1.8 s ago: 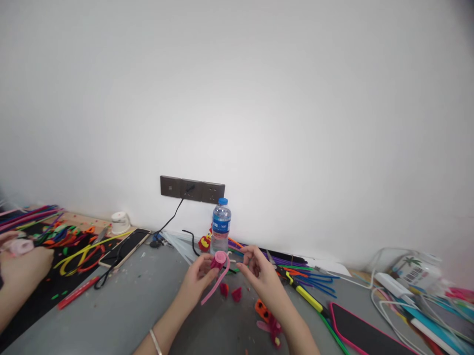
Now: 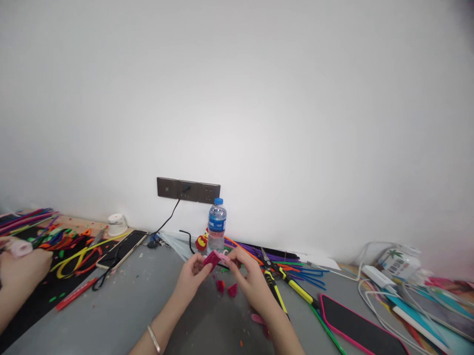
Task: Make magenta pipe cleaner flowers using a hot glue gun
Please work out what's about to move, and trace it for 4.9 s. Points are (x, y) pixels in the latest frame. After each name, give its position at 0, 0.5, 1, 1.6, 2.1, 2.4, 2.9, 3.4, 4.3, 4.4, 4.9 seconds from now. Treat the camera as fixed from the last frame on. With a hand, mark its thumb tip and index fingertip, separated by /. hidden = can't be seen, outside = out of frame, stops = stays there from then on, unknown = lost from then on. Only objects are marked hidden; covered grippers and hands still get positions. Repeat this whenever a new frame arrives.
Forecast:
magenta pipe cleaner piece with pink coil: (213, 258) (214, 260) (216, 262) (216, 265) (218, 266) (218, 265) (216, 259) (214, 270) (216, 295) stops
left hand: (214, 263)/(206, 268) (215, 265)/(212, 265) (217, 269)/(212, 264) (218, 272)/(214, 266) (217, 273)/(215, 268) (216, 271)/(215, 268) (215, 267)/(213, 264) (208, 264)/(212, 263) (224, 300)/(216, 296) stops
right hand: (228, 259)/(228, 269) (232, 257)/(231, 263) (227, 265)/(226, 261) (224, 266)/(224, 263) (223, 266)/(226, 265) (224, 267)/(227, 267) (229, 263)/(231, 260) (227, 271)/(229, 274) (231, 311)/(231, 309) (233, 310)/(231, 307) (233, 297)/(232, 292)

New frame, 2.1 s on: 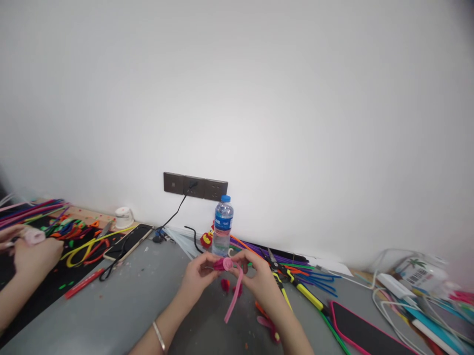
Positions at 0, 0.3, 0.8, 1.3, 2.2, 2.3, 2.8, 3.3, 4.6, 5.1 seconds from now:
magenta pipe cleaner piece with pink coil: (224, 264) (224, 264) (222, 258) (220, 268) (221, 294) (221, 294) (220, 294) (221, 299) (218, 296) (218, 297)
left hand: (223, 272)/(221, 267) (221, 270)/(220, 266) (220, 266)/(219, 262) (214, 262)/(217, 262) (229, 300)/(221, 295) (228, 300)/(221, 296) (227, 300)/(221, 298) (229, 315)/(229, 289) (221, 303)/(222, 300) (224, 306)/(223, 300)
right hand: (229, 265)/(232, 265) (230, 266)/(233, 266) (236, 262)/(237, 259) (233, 270)/(235, 274) (236, 311)/(236, 310) (238, 311)/(237, 307) (238, 297)/(237, 292) (238, 298)/(235, 293) (240, 289)/(237, 287) (239, 280)/(234, 279)

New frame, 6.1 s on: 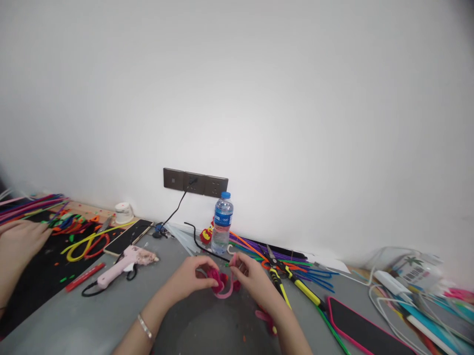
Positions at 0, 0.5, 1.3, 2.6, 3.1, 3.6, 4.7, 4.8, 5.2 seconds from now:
magenta pipe cleaner piece with pink coil: (218, 282) (216, 277) (219, 262) stops
left hand: (219, 285)/(219, 276) (218, 264)/(217, 268) (216, 261)/(218, 255) (216, 256)/(217, 260) (217, 263)/(217, 253) stops
right hand: (232, 268)/(232, 269) (238, 259)/(240, 261) (227, 266)/(225, 255) (226, 264)/(228, 268) (231, 259)/(229, 263) stops

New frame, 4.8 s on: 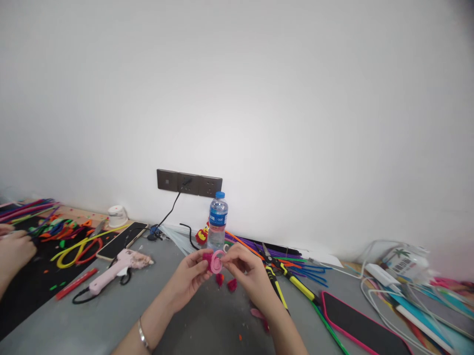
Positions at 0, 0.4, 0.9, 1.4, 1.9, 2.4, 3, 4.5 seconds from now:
magenta pipe cleaner piece with pink coil: (213, 262) (214, 263) (216, 261) (215, 259) (212, 256) (204, 248) (214, 260) (226, 285)
left hand: (209, 260)/(211, 252) (211, 261)/(211, 251) (211, 260)/(213, 252) (211, 262)/(210, 255) (210, 258)/(203, 255) (203, 252)/(195, 251) (212, 264)/(211, 263) (226, 287)/(216, 281)
right hand: (225, 261)/(222, 264) (225, 260)/(221, 265) (238, 247)/(239, 254) (228, 256)/(227, 258) (222, 257)/(222, 259) (215, 265)/(220, 266) (222, 264)/(225, 274) (235, 257)/(239, 264)

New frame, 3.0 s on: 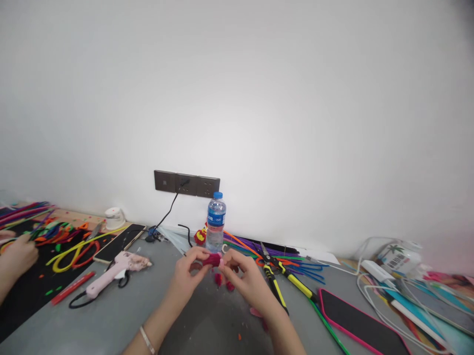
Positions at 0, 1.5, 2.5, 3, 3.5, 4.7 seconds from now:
magenta pipe cleaner piece with pink coil: (213, 260) (225, 285) (212, 257) (208, 254) (207, 254) (211, 259)
left hand: (210, 265)/(209, 263) (224, 288)/(214, 282) (210, 259)/(200, 263) (208, 259)/(203, 252) (207, 256)/(203, 257) (215, 270)/(211, 259)
right hand: (220, 265)/(223, 274) (233, 257)/(237, 264) (220, 259)/(223, 268) (213, 258)/(216, 262) stops

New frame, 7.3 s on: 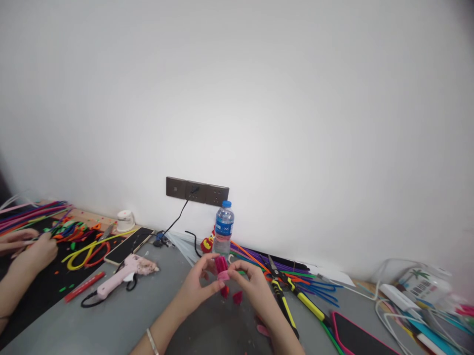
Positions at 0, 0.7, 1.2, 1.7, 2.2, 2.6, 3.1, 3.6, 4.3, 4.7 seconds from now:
magenta pipe cleaner piece with pink coil: (221, 268) (219, 268) (224, 271) (221, 270) (220, 269) (218, 266) (217, 267) (216, 269) stops
left hand: (223, 282)/(220, 257) (221, 277)/(215, 249) (212, 267)/(213, 250) (221, 278)/(223, 270) (220, 277)/(220, 270) (220, 271)/(220, 275) (220, 272)/(215, 272) (220, 273)/(208, 276) (213, 268)/(201, 275) (215, 269)/(203, 276)

